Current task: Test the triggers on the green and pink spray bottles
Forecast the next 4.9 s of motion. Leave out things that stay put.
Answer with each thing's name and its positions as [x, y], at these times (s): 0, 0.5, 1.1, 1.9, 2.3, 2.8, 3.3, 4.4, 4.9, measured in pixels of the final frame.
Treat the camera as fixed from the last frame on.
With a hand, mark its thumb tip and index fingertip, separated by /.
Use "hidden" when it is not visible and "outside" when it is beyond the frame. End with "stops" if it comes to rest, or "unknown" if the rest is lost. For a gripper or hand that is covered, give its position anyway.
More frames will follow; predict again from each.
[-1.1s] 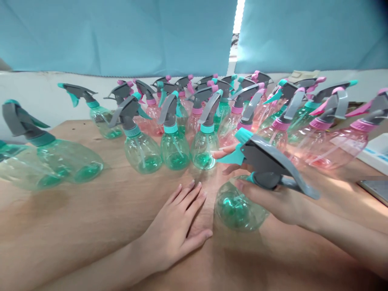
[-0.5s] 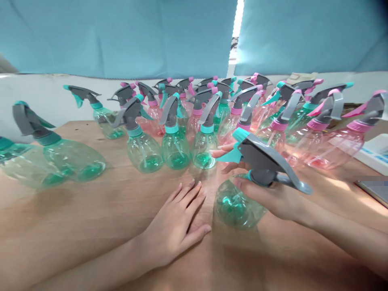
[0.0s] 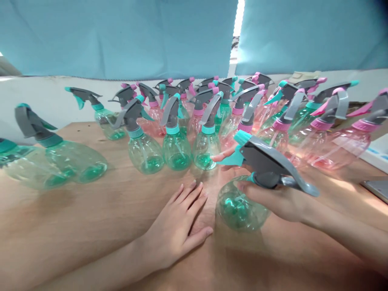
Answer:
green spray bottle with grey trigger head: [246, 194] [249, 197] [244, 198] [206, 208] [92, 207] [93, 172] [103, 162] stops
green spray bottle with grey trigger head: [144, 147] [144, 147] [144, 147] [144, 147] [144, 147] [144, 147] [144, 147] [144, 147] [106, 170]
left hand: [213, 231]/[209, 195] [212, 231]/[208, 194] [213, 230]/[208, 194] [168, 240]/[172, 207] [97, 245]/[102, 215] [92, 247]/[102, 217] [116, 230]/[124, 204] [118, 221]/[127, 199] [111, 227]/[123, 211]
right hand: [238, 183]/[225, 180] [240, 186]/[264, 189] [223, 179]/[225, 179] [202, 201]/[217, 191] [56, 198]/[92, 186] [70, 158]/[88, 144] [89, 146]/[98, 130] [96, 109]/[127, 100] [117, 126]/[115, 127]

